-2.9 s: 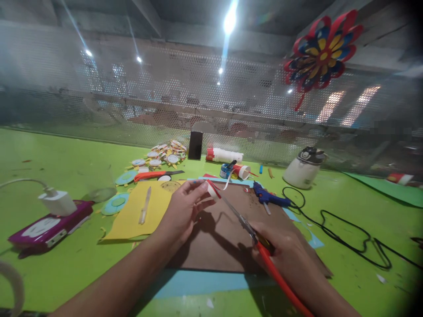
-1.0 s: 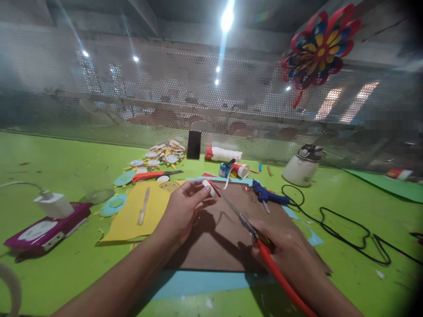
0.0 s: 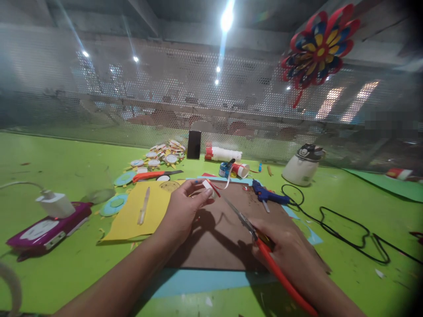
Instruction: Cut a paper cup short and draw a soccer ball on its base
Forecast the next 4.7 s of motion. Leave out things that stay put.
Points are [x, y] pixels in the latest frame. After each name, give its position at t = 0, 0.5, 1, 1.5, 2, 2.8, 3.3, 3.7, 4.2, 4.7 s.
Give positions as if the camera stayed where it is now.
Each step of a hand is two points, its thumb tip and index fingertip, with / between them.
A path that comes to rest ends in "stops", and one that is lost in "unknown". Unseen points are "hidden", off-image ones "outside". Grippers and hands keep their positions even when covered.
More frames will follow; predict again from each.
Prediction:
right hand: [261, 247]/[241, 232] [259, 245]/[242, 234] [260, 248]/[241, 233] [261, 249]/[242, 234] [260, 248]/[243, 234] [258, 246]/[242, 229] [259, 246]/[244, 231] [258, 245]/[246, 235] [257, 244]/[252, 255] [260, 251]/[247, 249]

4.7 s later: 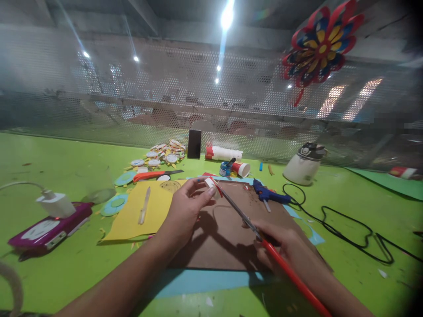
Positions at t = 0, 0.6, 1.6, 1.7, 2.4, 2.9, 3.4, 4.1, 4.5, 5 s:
right hand: [261, 251]/[248, 250] [262, 250]/[242, 235] [259, 247]/[245, 236] [259, 247]/[245, 237] [259, 245]/[247, 239] [259, 245]/[247, 237] [260, 246]/[251, 243] [261, 247]/[250, 243] [259, 245]/[244, 231] [259, 248]/[241, 226]

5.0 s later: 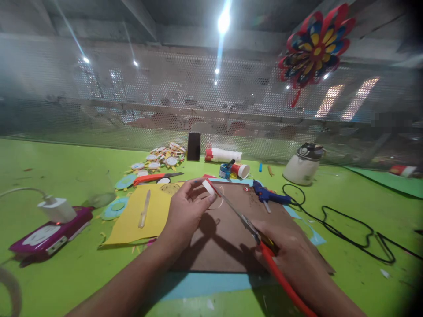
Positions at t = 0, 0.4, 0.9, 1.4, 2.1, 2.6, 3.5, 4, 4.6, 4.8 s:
right hand: [259, 249]/[242, 227] [260, 250]/[242, 228] [261, 252]/[242, 229] [260, 250]/[245, 240] [261, 247]/[244, 230] [261, 247]/[244, 232] [261, 248]/[243, 230] stops

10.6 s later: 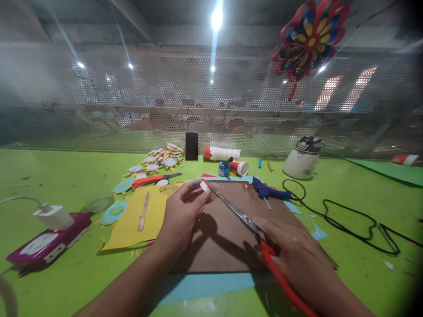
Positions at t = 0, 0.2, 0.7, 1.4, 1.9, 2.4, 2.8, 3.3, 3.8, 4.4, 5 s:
short red and white paper cup: [206, 188] [206, 189] [206, 189] [209, 190] [212, 191] [202, 188] [200, 189] [197, 190] [202, 190] [205, 188] [193, 187]
large red-handled scissors: [262, 240] [263, 241] [262, 242] [269, 234] [269, 225] [261, 224] [255, 223] stops
left hand: [214, 189]/[208, 183] [215, 190]/[208, 184] [214, 190]/[209, 184] [212, 190]/[206, 180] [207, 188]/[208, 183] [195, 183]/[204, 178] [195, 180]/[208, 178] [191, 174]/[206, 188] [219, 200]/[210, 176] [210, 189]/[209, 179] [187, 177]/[194, 179]
right hand: [263, 243]/[248, 231] [264, 244]/[250, 237] [264, 244]/[249, 236] [266, 233]/[253, 224] [269, 230]/[252, 211] [261, 227]/[249, 211] [254, 227]/[247, 215] [249, 229]/[246, 220] stops

